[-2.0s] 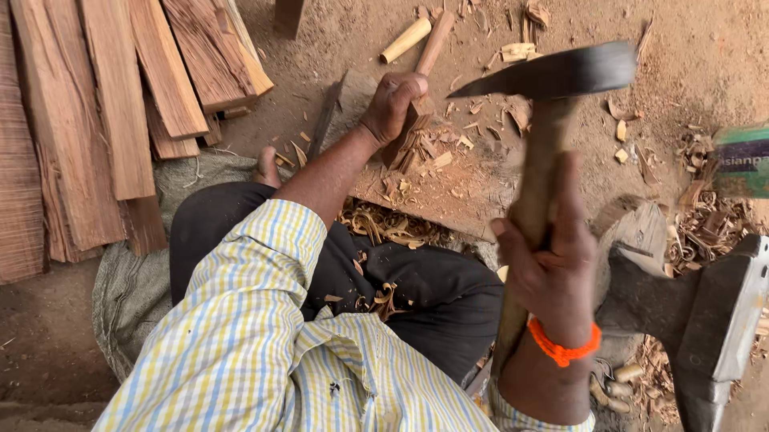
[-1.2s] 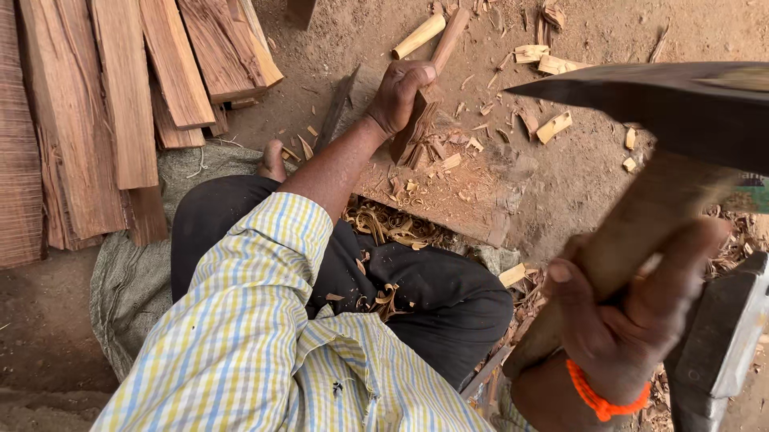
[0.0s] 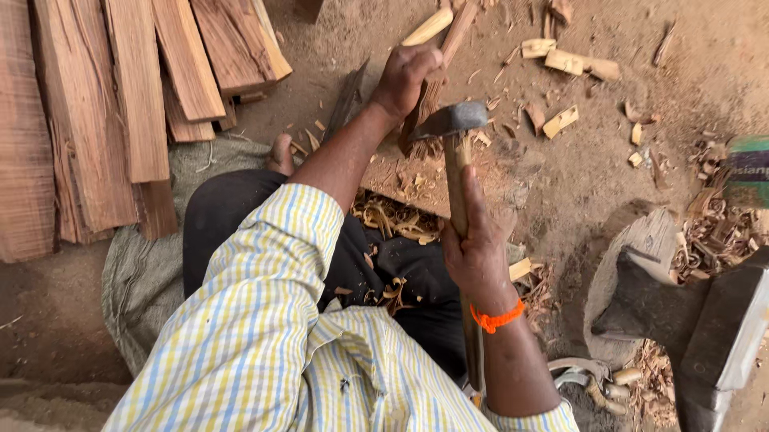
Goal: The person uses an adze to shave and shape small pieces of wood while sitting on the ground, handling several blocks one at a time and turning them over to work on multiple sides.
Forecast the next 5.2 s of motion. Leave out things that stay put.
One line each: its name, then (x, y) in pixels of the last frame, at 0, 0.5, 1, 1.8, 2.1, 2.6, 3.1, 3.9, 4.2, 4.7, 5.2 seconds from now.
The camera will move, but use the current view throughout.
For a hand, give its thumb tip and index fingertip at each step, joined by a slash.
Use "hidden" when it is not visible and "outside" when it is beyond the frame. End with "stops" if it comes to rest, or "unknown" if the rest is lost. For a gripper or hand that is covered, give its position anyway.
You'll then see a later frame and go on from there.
adze with wooden handle: (459, 180) (721, 272) (461, 188) (473, 188) (521, 189) (512, 185) (492, 190) (479, 188) (716, 279) (467, 209) (575, 196)
small reddish-brown wood block: (421, 110) (427, 114) (422, 109) (429, 115) (429, 122) (431, 129) (432, 122) (430, 122) (431, 126) (418, 110) (429, 115)
left hand: (435, 50)/(434, 70) (445, 71)/(438, 87) (433, 53)/(434, 70) (439, 56)/(438, 78) (449, 70)/(444, 90) (453, 82)/(452, 96) (455, 88)/(450, 101) (441, 70)/(440, 89) (446, 76)/(442, 92) (426, 43)/(432, 62) (445, 70)/(458, 77)
right hand: (448, 219)/(471, 162) (586, 248)/(698, 199) (447, 226)/(475, 171) (453, 224)/(488, 168) (495, 239)/(547, 176) (483, 224)/(540, 155) (466, 236)/(507, 170) (458, 232)/(496, 171) (580, 254)/(713, 216) (446, 244)/(479, 186) (522, 240)/(603, 182)

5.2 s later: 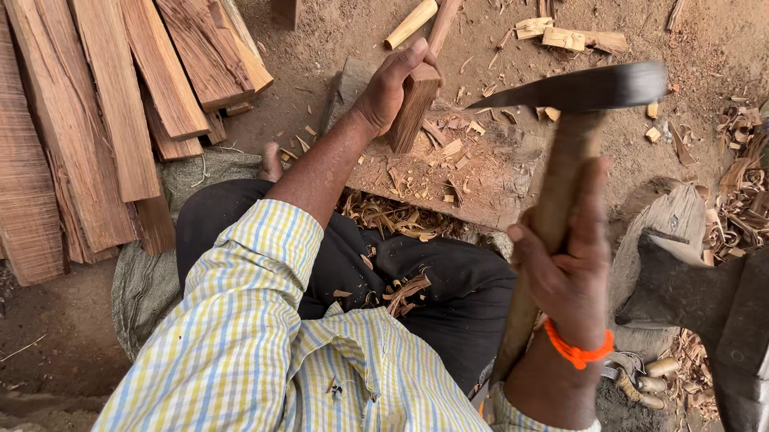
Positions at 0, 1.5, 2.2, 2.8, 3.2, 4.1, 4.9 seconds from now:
adze with wooden handle: (562, 180) (513, 181) (553, 182) (656, 192) (505, 181) (489, 185) (487, 186)
small reddish-brown wood block: (413, 108) (420, 129) (412, 122) (421, 128) (419, 122) (425, 127) (425, 128)
left hand: (422, 61)/(440, 66) (435, 98)/(444, 110) (432, 93)/(435, 105) (428, 88)/(437, 99) (424, 83)/(430, 94) (436, 86)/(444, 96) (437, 85)/(445, 100)
right hand: (512, 230)/(589, 163) (483, 222)/(543, 150) (508, 231)/(581, 164) (566, 228)/(700, 175) (475, 225)/(529, 157) (490, 228)/(542, 162) (483, 229)/(536, 167)

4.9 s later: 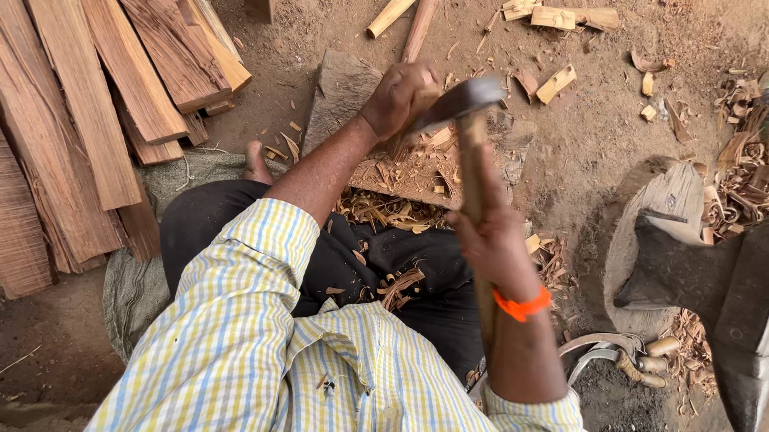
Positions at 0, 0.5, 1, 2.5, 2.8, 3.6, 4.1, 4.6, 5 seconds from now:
adze with wooden handle: (475, 174) (676, 222) (452, 174) (541, 180) (445, 182) (432, 200) (439, 199) stops
small reddish-brown wood block: (411, 118) (406, 110) (413, 90) (407, 107) (404, 96) (378, 91) (371, 94) (373, 92) (389, 94)
left hand: (421, 73)/(430, 88) (416, 71)/(420, 91) (420, 49)/(423, 71) (412, 63)/(426, 80) (409, 45)/(422, 63) (372, 26)/(389, 37) (371, 38)/(377, 50) (376, 36)/(379, 38) (408, 53)/(385, 48)
right hand: (473, 218)/(522, 153) (550, 229)/(640, 176) (439, 215)/(470, 154) (489, 224)/(545, 174) (438, 216)/(461, 151) (422, 232)/(436, 169) (463, 167)/(499, 126) (445, 111)/(454, 69) (428, 216)/(456, 162)

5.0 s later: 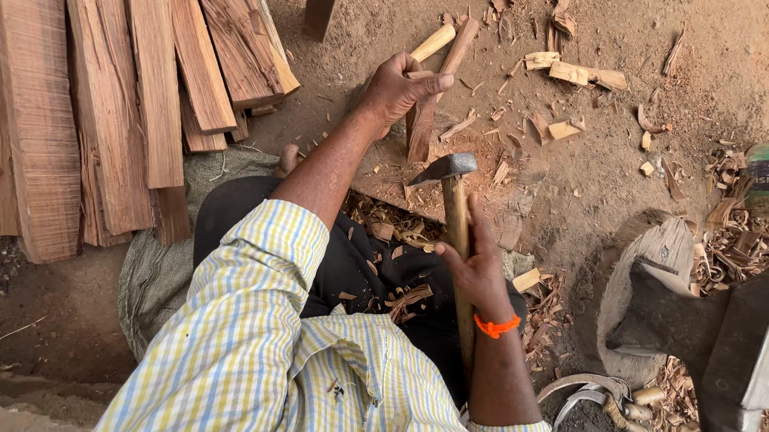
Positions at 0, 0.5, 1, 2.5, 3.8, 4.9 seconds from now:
adze with wooden handle: (457, 222) (478, 225) (472, 229) (554, 231) (460, 188) (496, 161)
small reddish-brown wood block: (421, 120) (421, 120) (419, 121) (425, 161) (410, 123) (420, 126)
left hand: (445, 85)/(421, 78) (440, 76)/(428, 74) (435, 73)/(430, 81) (452, 118)/(447, 143) (429, 86)/(428, 101) (429, 75)/(435, 88)
right hand: (446, 238)/(479, 189) (456, 252)/(493, 200) (451, 251)/(491, 200) (519, 260)/(597, 202) (455, 220)/(487, 154) (471, 184)/(522, 113)

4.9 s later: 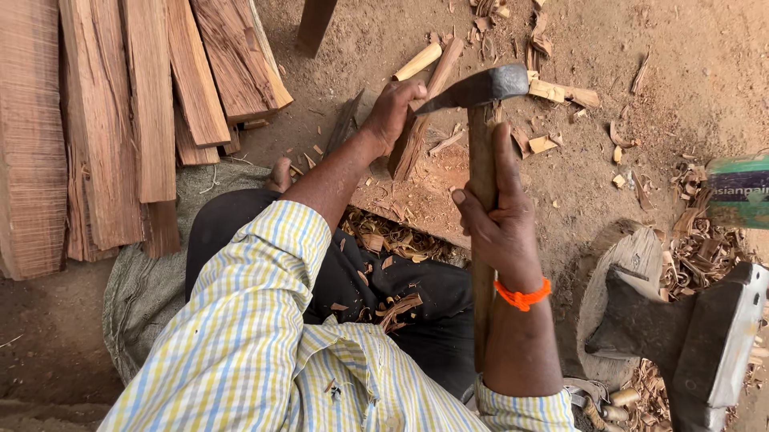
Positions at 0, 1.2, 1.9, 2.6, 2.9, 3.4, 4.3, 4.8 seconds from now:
adze with wooden handle: (483, 174) (496, 171) (475, 176) (582, 199) (588, 201) (528, 193) (520, 195) (462, 202)
left hand: (418, 93)/(423, 105) (422, 92)/(425, 108) (419, 92)/(420, 107) (423, 108)/(422, 122) (426, 109)/(425, 124) (424, 104)/(422, 120) (416, 102)/(411, 118) (417, 102)/(414, 119)
right hand: (462, 195)/(510, 129) (474, 198)/(526, 125) (452, 207)/(492, 142) (546, 222)/(676, 180) (539, 235)/(632, 185) (499, 227)/(561, 159) (492, 230)/(544, 164) (455, 226)/(489, 164)

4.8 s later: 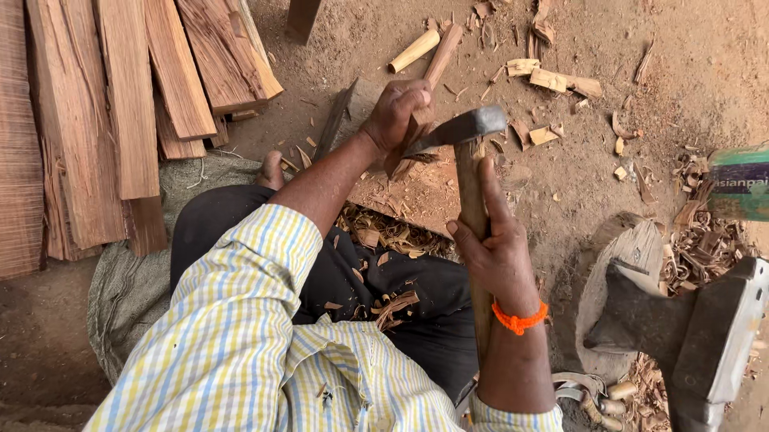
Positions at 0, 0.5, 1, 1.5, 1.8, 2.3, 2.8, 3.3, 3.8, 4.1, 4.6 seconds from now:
adze with wooden handle: (472, 198) (538, 200) (479, 198) (477, 194) (464, 194) (586, 214) (711, 282) (705, 285) (474, 193) (620, 223) (464, 202)
small reddish-brown wood block: (408, 140) (414, 137) (410, 136) (420, 128) (415, 123) (418, 140) (416, 143) (421, 141) (418, 127) (425, 134) (421, 129)
left hand: (427, 90)/(423, 108) (436, 88)/(433, 106) (437, 96)/(429, 110) (438, 87)/(429, 100) (426, 69)/(428, 85) (439, 98)/(431, 112) (435, 95)/(427, 110) (438, 95)/(431, 112) (440, 88)/(433, 103) (441, 98)/(436, 113) (434, 87)/(426, 102)
right hand: (463, 223)/(503, 159) (478, 225)/(527, 161) (469, 229)/(502, 166) (465, 219)/(498, 157) (448, 222)/(482, 158) (524, 234)/(595, 182) (604, 235)/(732, 202) (589, 247)/(709, 184) (456, 224)/(495, 162) (551, 264)/(608, 226) (449, 232)/(481, 172)

